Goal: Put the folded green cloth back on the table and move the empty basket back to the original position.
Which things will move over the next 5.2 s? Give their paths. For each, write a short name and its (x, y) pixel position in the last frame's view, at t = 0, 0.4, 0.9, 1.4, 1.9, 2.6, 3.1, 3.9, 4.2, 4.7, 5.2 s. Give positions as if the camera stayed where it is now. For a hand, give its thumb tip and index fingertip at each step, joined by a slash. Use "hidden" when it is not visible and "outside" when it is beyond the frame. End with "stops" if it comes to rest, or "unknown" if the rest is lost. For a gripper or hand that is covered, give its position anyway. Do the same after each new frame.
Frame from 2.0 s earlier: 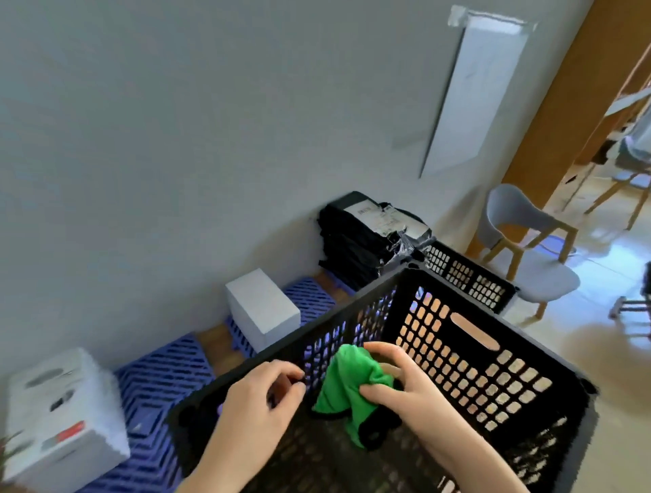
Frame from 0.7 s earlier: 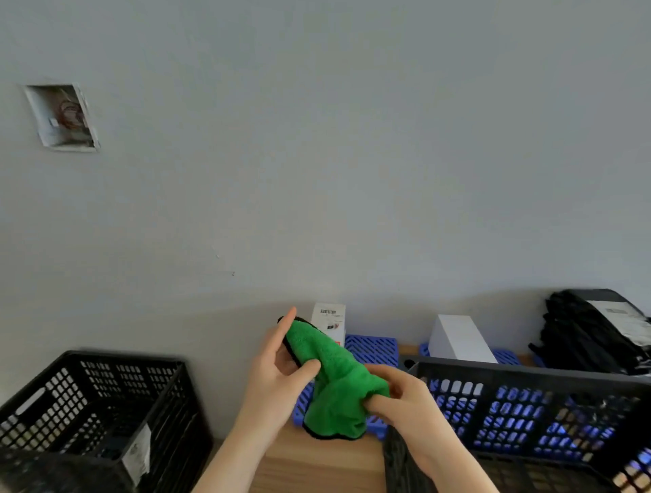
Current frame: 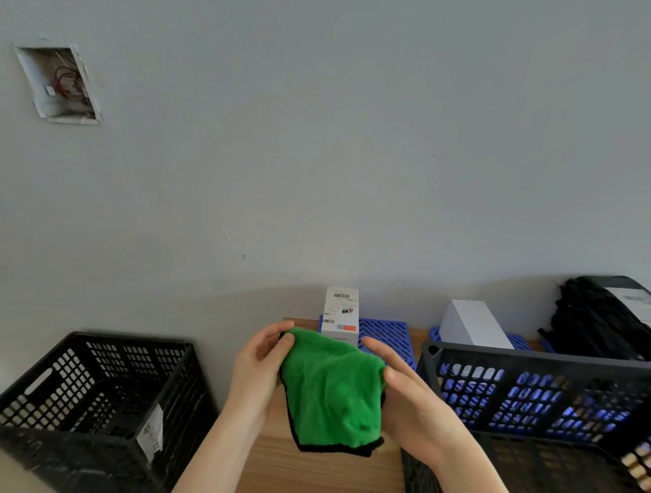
green cloth with black trim: (333, 390) (320, 377) (321, 391) (316, 392) (319, 373) (315, 391) (294, 419) (286, 426) (289, 436) (290, 457) (276, 435)
left hand: (294, 339)/(294, 327) (309, 375)/(302, 313) (297, 348)/(290, 324) (262, 383)/(265, 339) (263, 355)/(254, 360) (312, 381)/(297, 343) (272, 412)/(255, 364) (268, 420)/(274, 388) (269, 456)/(281, 417) outside/(285, 460) (347, 403)/(346, 384)
right hand: (374, 380)/(353, 344) (357, 390)/(348, 356) (345, 385)/(366, 329) (369, 399)/(365, 357) (380, 351)/(380, 350) (320, 368)/(306, 365) (299, 417)/(316, 388) (287, 424)/(300, 399) (288, 458)/(299, 425) (297, 487)/(305, 460) (369, 414)/(368, 386)

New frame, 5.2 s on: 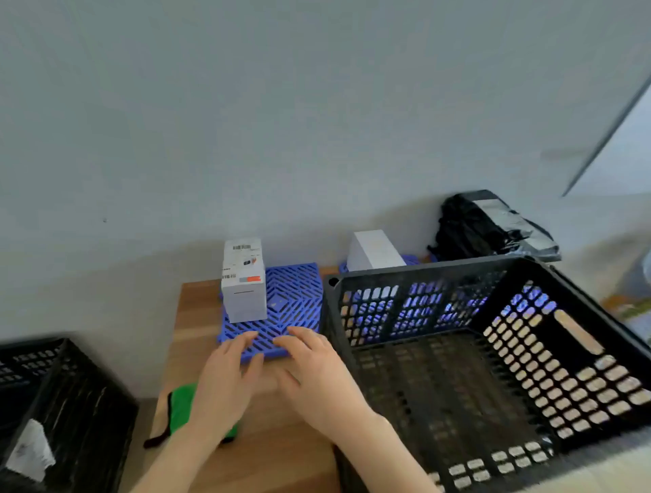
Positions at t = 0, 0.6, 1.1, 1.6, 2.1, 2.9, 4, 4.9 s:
black plastic basket: (468, 371) (468, 371) (468, 371) (468, 371) (404, 368) (480, 435) outside (572, 306)
left hand: (259, 355)/(256, 336) (443, 338)/(429, 310) (458, 294)/(438, 278) (520, 377)/(488, 373) (580, 436)/(559, 452) outside outside (635, 261)/(622, 244)
right hand: (277, 362)/(275, 334) (507, 340)/(490, 316) (491, 281)/(470, 265) (475, 273)/(451, 259) (460, 272)/(435, 260) (616, 324)/(590, 309) outside outside

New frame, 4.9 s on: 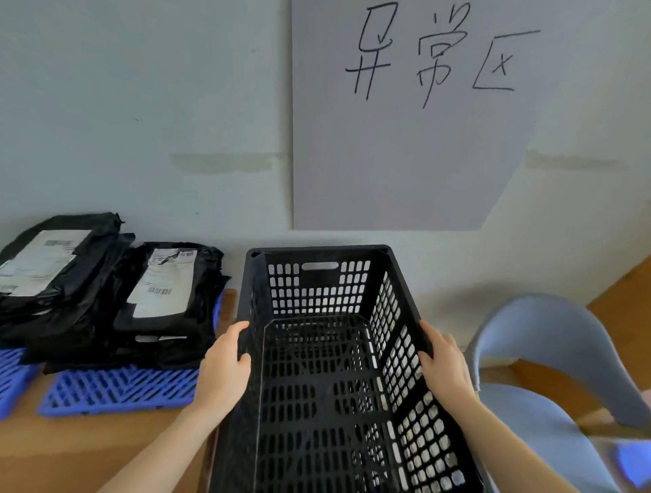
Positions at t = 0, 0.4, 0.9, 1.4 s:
black plastic basket: (334, 381) (322, 370) (321, 381) (326, 383)
left hand: (246, 354)/(244, 321) (253, 342)/(251, 314) stops
right hand: (426, 351)/(425, 317) (402, 342)/(404, 315) (401, 341)/(403, 315) (396, 344)/(401, 314)

